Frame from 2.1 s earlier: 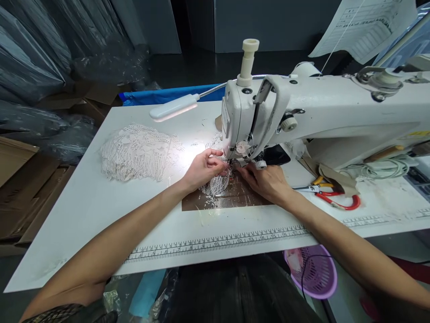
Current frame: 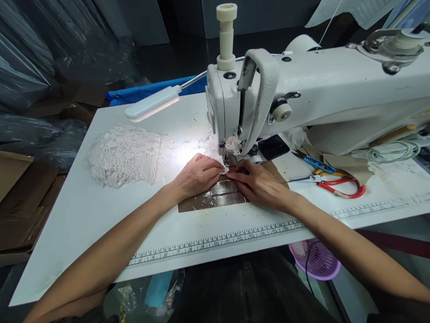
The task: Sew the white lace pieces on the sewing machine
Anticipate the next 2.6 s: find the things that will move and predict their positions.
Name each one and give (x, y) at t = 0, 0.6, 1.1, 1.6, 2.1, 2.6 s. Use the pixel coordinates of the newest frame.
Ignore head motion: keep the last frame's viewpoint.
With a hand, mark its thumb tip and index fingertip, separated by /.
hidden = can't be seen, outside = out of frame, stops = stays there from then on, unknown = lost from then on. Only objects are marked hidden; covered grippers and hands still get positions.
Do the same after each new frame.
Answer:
right hand: (238, 182)/(227, 176) (240, 176)/(227, 169) (238, 179)/(226, 173) (235, 179)/(226, 174) (237, 179)/(226, 171) (241, 157)/(240, 166)

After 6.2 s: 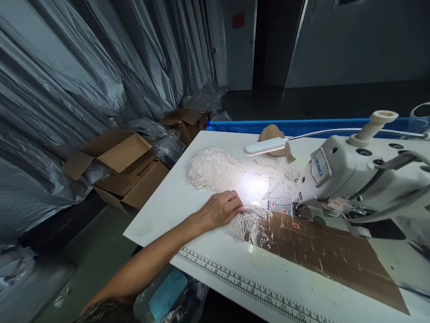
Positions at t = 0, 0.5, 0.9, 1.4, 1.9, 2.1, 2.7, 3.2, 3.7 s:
white lace piece: (245, 223) (206, 197) (218, 194) (244, 231) (249, 228) (256, 240) (228, 219) (214, 220) (220, 236)
left hand: (246, 211)/(240, 211) (219, 188)/(217, 184) (229, 180)/(226, 185) (258, 223)/(259, 216) (258, 216)/(253, 216) (267, 235)/(258, 231) (199, 194)/(198, 187) (183, 199)/(178, 200) (200, 222)/(194, 224)

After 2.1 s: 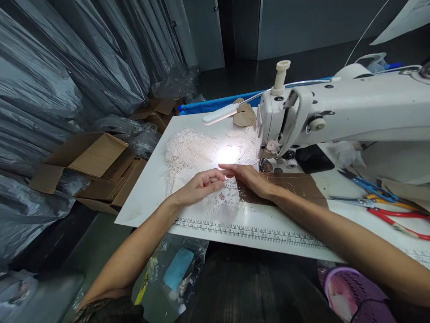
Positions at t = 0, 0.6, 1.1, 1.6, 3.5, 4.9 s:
white lace piece: (222, 192) (204, 186) (192, 190) (191, 194) (242, 186) (245, 188)
left hand: (227, 184)/(224, 185) (174, 171)/(173, 167) (162, 179)/(158, 182) (168, 185)/(166, 190) unknown
right hand: (230, 168)/(218, 169) (234, 175)/(229, 171) (219, 203)/(214, 195) (213, 193)/(204, 174) (269, 173)/(269, 184) (268, 187)/(270, 187)

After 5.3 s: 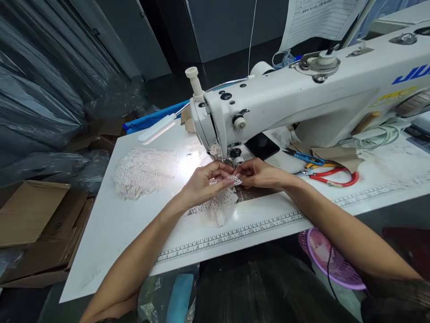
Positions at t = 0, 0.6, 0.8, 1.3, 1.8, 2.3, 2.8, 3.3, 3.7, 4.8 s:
left hand: (235, 183)/(234, 175) (237, 182)/(230, 166) (235, 181)/(230, 167) (233, 184)/(228, 166) (231, 181)/(227, 164) (229, 182)/(227, 165) stops

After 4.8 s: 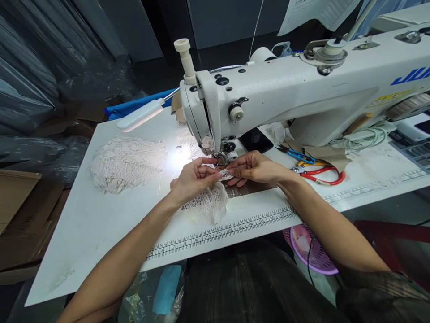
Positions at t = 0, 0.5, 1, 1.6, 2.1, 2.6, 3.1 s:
white lace piece: (209, 200) (208, 198) (211, 200) (214, 198) (206, 192) (190, 195) (202, 191)
left hand: (225, 176)/(218, 164) (225, 175)/(219, 164) (226, 177)/(220, 166) (227, 183)/(224, 166) (199, 184)/(208, 168) (155, 197)/(169, 183) (208, 190)/(212, 178)
right hand: (225, 175)/(225, 176) (227, 168)/(226, 177) (225, 179)/(225, 177) (227, 177)/(230, 176) (228, 175)/(233, 180) (213, 187)/(210, 177) (219, 177)/(221, 178)

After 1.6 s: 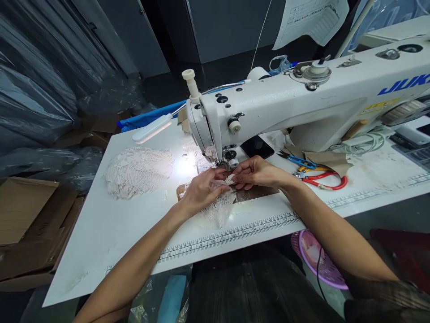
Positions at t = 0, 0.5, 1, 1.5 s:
white lace piece: (218, 203) (210, 197) (195, 200) (207, 197)
left hand: (230, 188)/(226, 172) (203, 189)/(211, 174) (164, 201)/(176, 189) (212, 196)/(216, 183)
right hand: (229, 183)/(233, 181) (231, 181)/(236, 185) (216, 192)/(214, 183) (222, 182)/(225, 184)

